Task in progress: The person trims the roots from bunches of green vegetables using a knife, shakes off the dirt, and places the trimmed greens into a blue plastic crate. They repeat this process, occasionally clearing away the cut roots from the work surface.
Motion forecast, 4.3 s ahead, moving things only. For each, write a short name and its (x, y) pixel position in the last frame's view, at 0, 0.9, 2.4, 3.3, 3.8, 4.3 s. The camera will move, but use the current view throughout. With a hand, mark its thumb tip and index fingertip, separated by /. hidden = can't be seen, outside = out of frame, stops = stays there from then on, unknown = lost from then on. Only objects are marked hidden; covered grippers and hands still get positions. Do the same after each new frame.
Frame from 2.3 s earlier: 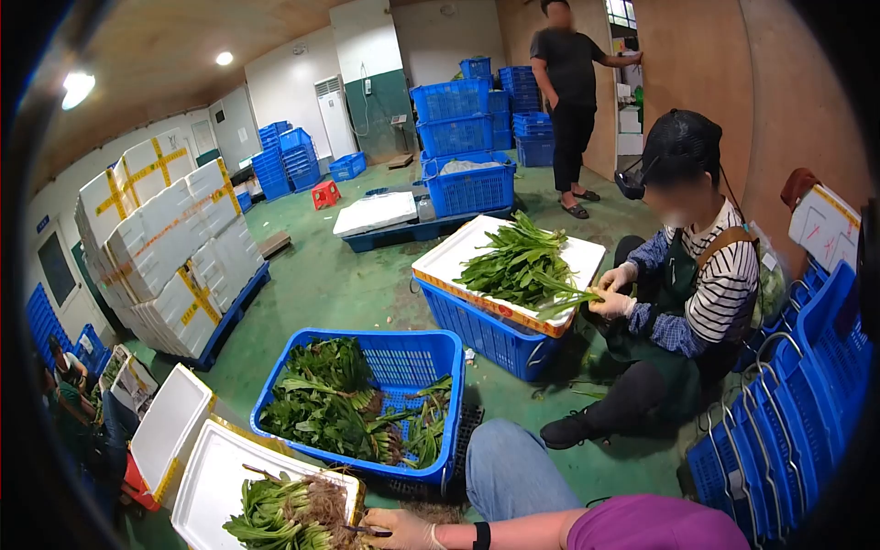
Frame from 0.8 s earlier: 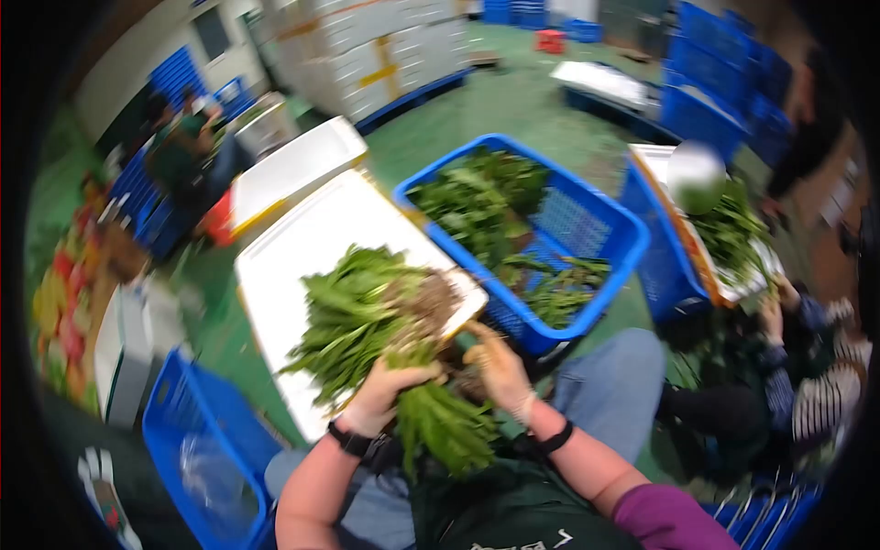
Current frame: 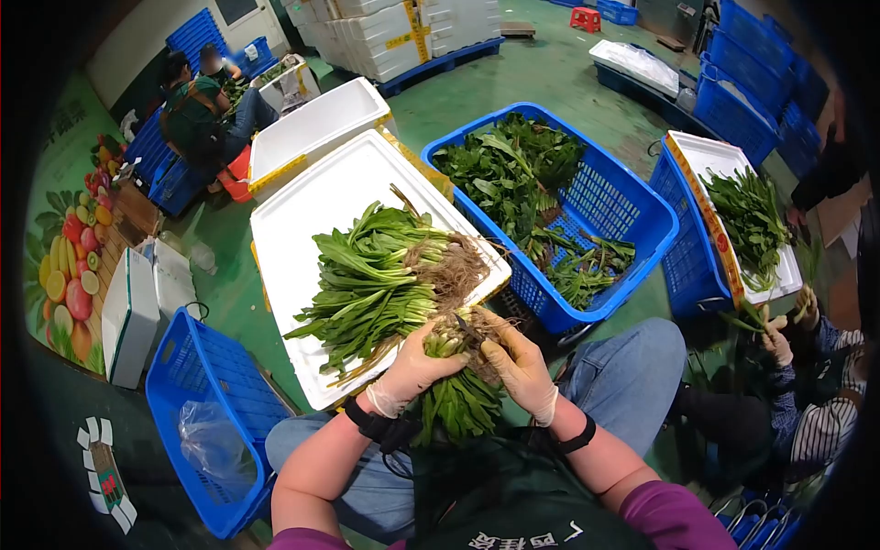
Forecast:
thick bunch of leafy greens: (457, 385) (467, 396) (491, 427) (472, 381) (461, 433) (447, 399)
left hand: (468, 358)/(467, 321) (472, 365)/(476, 339) (485, 419)/(491, 377) (470, 400)/(485, 374) (450, 383)/(467, 363) (449, 363)/(457, 335)
right hand: (482, 345)/(479, 309) (482, 346)/(475, 314) (503, 385)/(494, 349) (474, 352)/(480, 338) (473, 346)/(475, 336) (480, 327)/(467, 305)

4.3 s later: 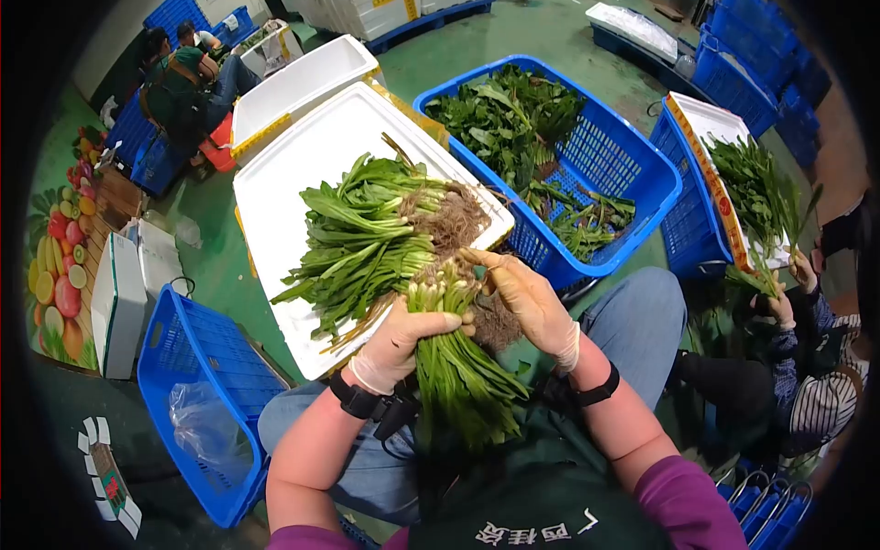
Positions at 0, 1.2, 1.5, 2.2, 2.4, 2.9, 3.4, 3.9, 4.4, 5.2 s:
small knife: (477, 271) (488, 282) (472, 319) hidden hidden hidden hidden (515, 272) (526, 251) (522, 275)
thick bunch of leafy greens: (457, 360) (468, 358) (466, 355) (344, 337) (296, 327) (281, 141) (310, 164) stops
slim bunch of leafy greens: hidden hidden hidden hidden hidden hidden (372, 194) (373, 219) (348, 240) (477, 316)
left hand: (457, 319)/(464, 288) (487, 342)/(489, 298) (491, 339)/(490, 303) (434, 340)/(435, 291) (295, 291)/(302, 234) (323, 137)/(315, 109) (357, 220)/(351, 177) (377, 236)/(380, 207) (367, 220)/(366, 180) (490, 293)/(499, 289)
right hand: (490, 277)/(474, 254) (511, 315)/(500, 279) (497, 330)/(484, 295) (532, 282)/(537, 244) (519, 293)/(520, 266) (519, 271)/(516, 254) (513, 274)/(507, 255) (513, 281)/(509, 262) (507, 273)/(488, 259) (485, 278)/(482, 282)

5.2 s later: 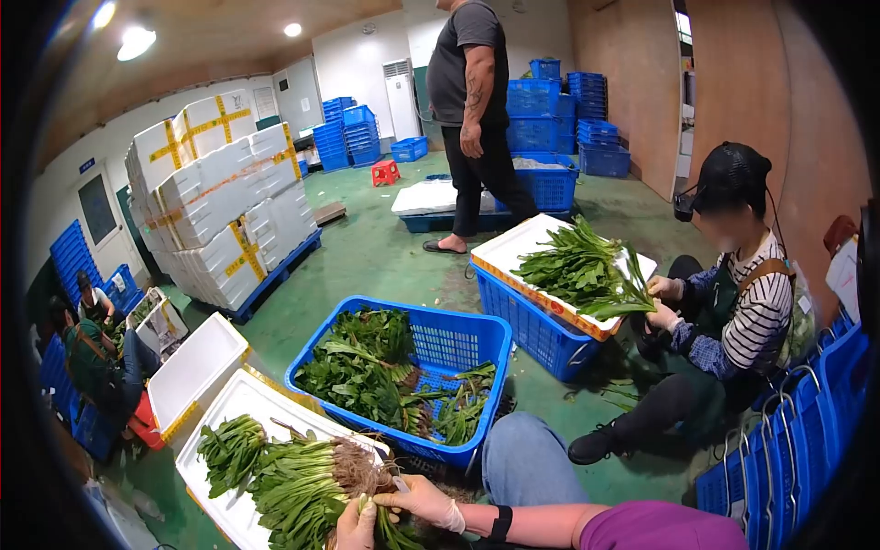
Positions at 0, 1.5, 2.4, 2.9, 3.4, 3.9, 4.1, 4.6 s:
small knife: (399, 483) hidden hidden hidden hidden (442, 452) stops
slim bunch of leafy greens: (377, 520) (416, 536) (397, 506) (400, 510) (196, 521) (242, 472) stops
left hand: (371, 505)/(382, 499) (394, 517)/(409, 516) (381, 515)/(374, 496) (381, 514)/(377, 506) (190, 484)/(185, 468) (408, 518)/(413, 515) (440, 530)/(448, 532) (406, 530)/(405, 529)
right hand: (374, 496)/(377, 498) (389, 501)/(383, 503) (385, 509)/(374, 501) (390, 497)/(375, 491) (441, 512)/(444, 495) (427, 460)/(426, 452) stops

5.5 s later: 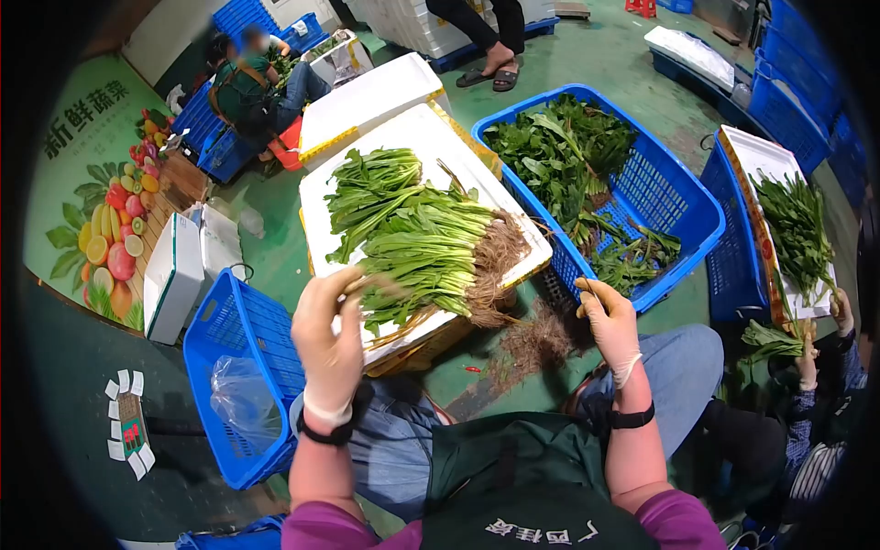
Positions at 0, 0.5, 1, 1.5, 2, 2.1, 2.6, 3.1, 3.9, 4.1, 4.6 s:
small knife: (591, 291) (562, 292) (527, 293) (486, 293) (506, 280) (509, 284) (515, 280) (522, 294) (497, 328) (491, 336) (478, 303)
bunch of leafy greens: (419, 291) (424, 298) (341, 261) (370, 257) (455, 325) (457, 333) (437, 333) (460, 367) (442, 357) (444, 358) (461, 330)
left hand: (368, 302)/(364, 277) (457, 319)/(463, 290) (334, 224)/(325, 206) (370, 213)/(354, 186) (470, 273)/(472, 248) (474, 285)/(484, 265) (451, 281)/(462, 282) (502, 330)/(506, 331) (477, 309)/(479, 320) (471, 303)/(481, 308) (481, 316)/(492, 287)
right hand: (583, 297)/(579, 283) (555, 307)/(552, 297) (527, 306)/(521, 294) (472, 317)/(460, 295) (472, 297)/(468, 291) (474, 300)/(469, 291) (498, 298)/(495, 268) (496, 304)/(490, 300) (525, 288)/(513, 259) (502, 308)/(499, 269) (489, 316)/(486, 311)

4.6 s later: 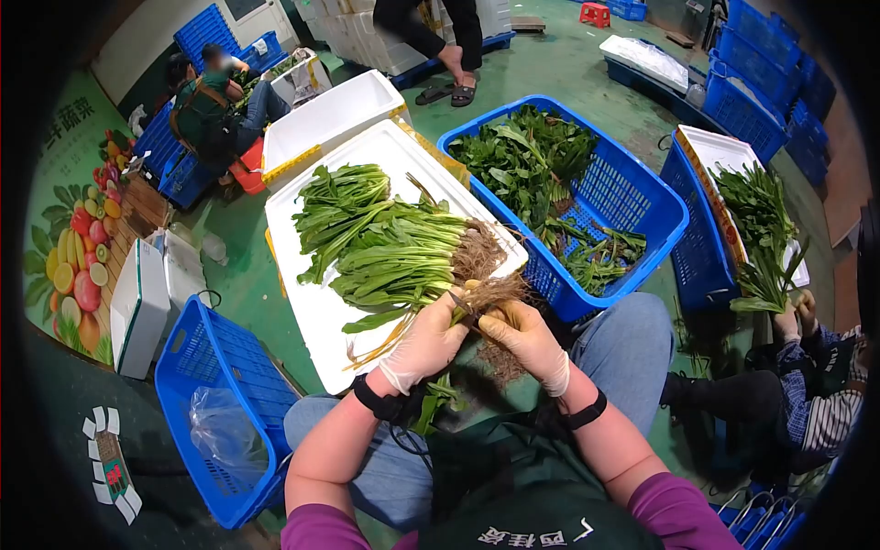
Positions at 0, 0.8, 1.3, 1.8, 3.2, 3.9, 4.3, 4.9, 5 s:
small knife: (467, 308) hidden hidden hidden (530, 284) (511, 293) hidden hidden hidden
bunch of leafy greens: (451, 337) (460, 375) (450, 378) (448, 369) (347, 286) (344, 230) stops
bunch of leafy greens: hidden hidden hidden (411, 280) (411, 280) (411, 280) (410, 273) (321, 226) (286, 229)
left hand: (470, 321)/(479, 292) (498, 342)/(501, 339) (483, 341)/(486, 328) (478, 356)/(484, 331) (373, 285)/(386, 266) (428, 298)/(444, 248) (431, 289)/(434, 259) (301, 207)/(297, 188) (261, 209)/(260, 193)
right hand: (481, 319)/(475, 315) (505, 333)/(489, 311) (541, 321)/(544, 302) (494, 343)/(490, 327) (540, 299)/(536, 281) (522, 305)/(517, 294) (518, 306)/(513, 298) (507, 308)/(497, 300) (503, 308)/(496, 297)

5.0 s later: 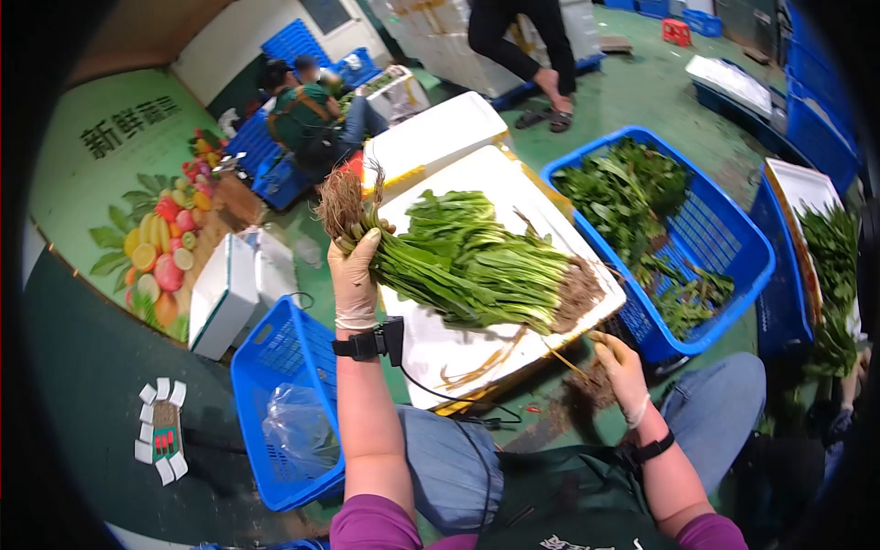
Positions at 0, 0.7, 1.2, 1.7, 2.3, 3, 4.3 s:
small knife: hidden (637, 321) (609, 337) (583, 352) hidden hidden hidden
bunch of leafy greens: (399, 254) (573, 370) (566, 362) (569, 367) (575, 377) (565, 383) (574, 381)
left hand: (375, 234)/(375, 218) (590, 372)/(598, 328) (582, 351)/(584, 327) (584, 360)/(583, 336) (584, 375)/(594, 343) (575, 385)/(584, 352) (580, 385)/(590, 361)
right hand: (596, 348)/(590, 336) (608, 338)/(602, 328) (608, 350)/(602, 321) (600, 360)/(592, 326) (609, 360)/(598, 345) (620, 368)/(613, 338) (632, 352)/(626, 324)

